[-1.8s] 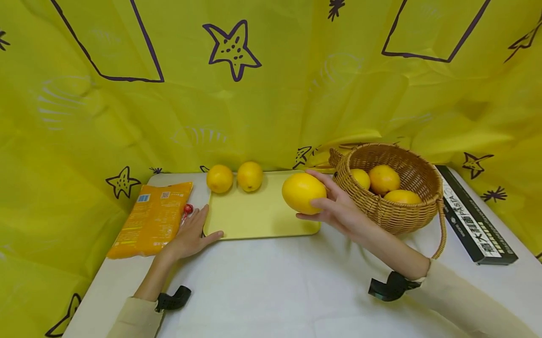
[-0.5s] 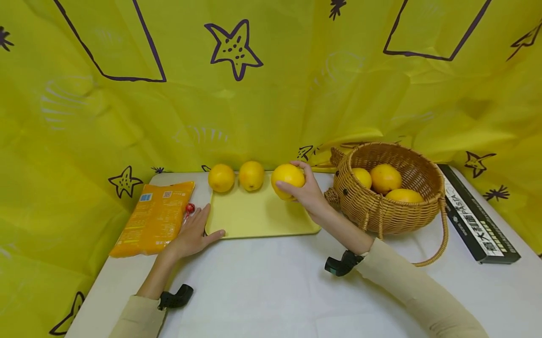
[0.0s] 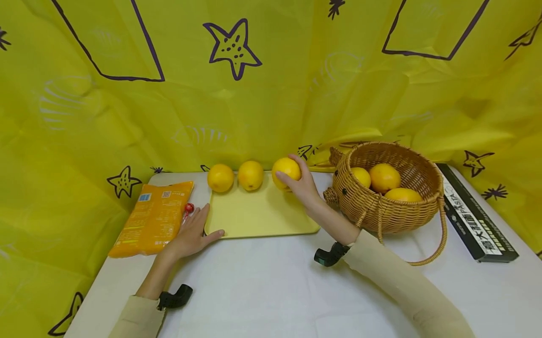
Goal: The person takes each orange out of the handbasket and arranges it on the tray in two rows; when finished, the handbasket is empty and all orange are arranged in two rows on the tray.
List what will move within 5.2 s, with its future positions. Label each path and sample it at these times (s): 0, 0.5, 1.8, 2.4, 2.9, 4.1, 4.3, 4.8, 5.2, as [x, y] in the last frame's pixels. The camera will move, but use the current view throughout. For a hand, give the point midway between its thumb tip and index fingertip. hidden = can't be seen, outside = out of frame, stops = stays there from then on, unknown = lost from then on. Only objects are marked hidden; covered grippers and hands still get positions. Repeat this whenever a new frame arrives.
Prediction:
orange: [285, 173] [281, 165] [270, 171] stops
right hand: [287, 163] [282, 159] [271, 167] [282, 161] [301, 156] [371, 141] [376, 146] [366, 155] [356, 160]

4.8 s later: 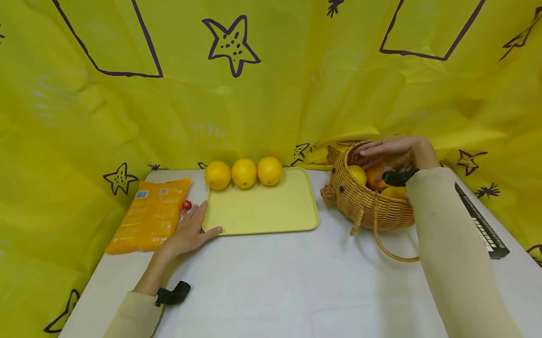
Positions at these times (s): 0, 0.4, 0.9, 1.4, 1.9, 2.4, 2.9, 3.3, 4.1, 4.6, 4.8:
orange: [357, 176] [357, 176] [357, 176] [357, 176] [360, 180] [359, 178] [358, 177] [359, 177] [363, 174] [372, 161] [360, 152]
right hand: [363, 153] [354, 159] [352, 165] [352, 166] [352, 168] [352, 169] [352, 167] [352, 165] [355, 167] [369, 151] [359, 137]

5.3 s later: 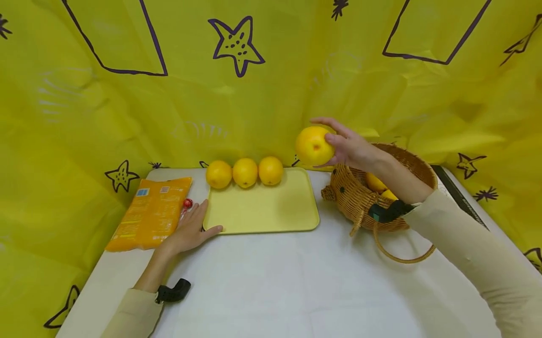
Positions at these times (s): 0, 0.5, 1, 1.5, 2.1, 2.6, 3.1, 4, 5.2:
orange: [315, 146] [305, 143] [289, 138] [283, 152] [283, 155] [285, 144] [288, 151] [295, 164] [296, 169]
right hand: [319, 130] [310, 136] [290, 136] [285, 153] [285, 153] [288, 138] [291, 141] [297, 155] [299, 144]

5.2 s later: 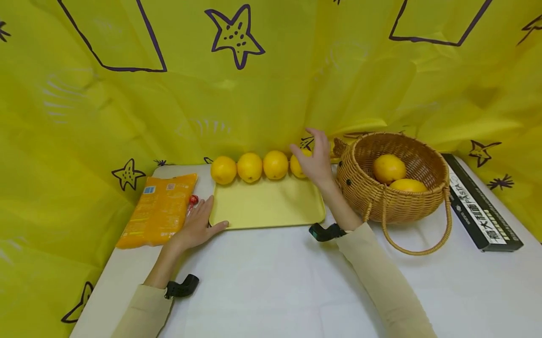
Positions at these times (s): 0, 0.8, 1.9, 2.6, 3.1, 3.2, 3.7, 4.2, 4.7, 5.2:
orange: [389, 169] [389, 169] [389, 169] [389, 169] [385, 170] [384, 170] [381, 172] [382, 171] [378, 168] [373, 164]
right hand: [303, 137] [374, 153] [386, 140] [378, 150] unknown

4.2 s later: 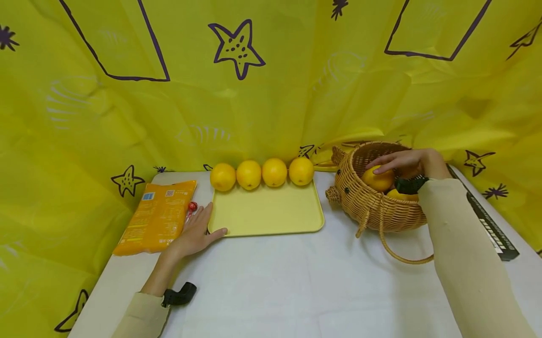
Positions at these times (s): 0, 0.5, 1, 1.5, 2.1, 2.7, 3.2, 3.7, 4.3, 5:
orange: [379, 178] [375, 176] [371, 172] [370, 165] [372, 158] [379, 146] [379, 128] [361, 115] [329, 151] [305, 170]
right hand: [375, 171] [373, 169] [372, 162] [379, 152] [382, 146] [393, 133] [396, 115] [386, 104] [343, 137] [310, 163]

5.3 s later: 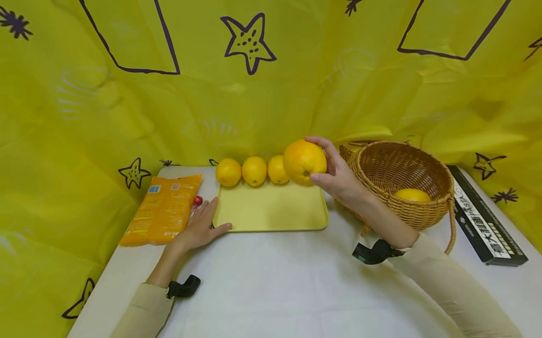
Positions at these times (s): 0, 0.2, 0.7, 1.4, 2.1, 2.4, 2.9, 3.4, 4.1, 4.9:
orange: [305, 162] [296, 166] [260, 171] [229, 193] [224, 195] stops
right hand: [310, 158] [300, 160] [260, 170] [228, 191] [223, 194] [224, 194] [230, 193] [294, 224] [334, 203] [382, 160]

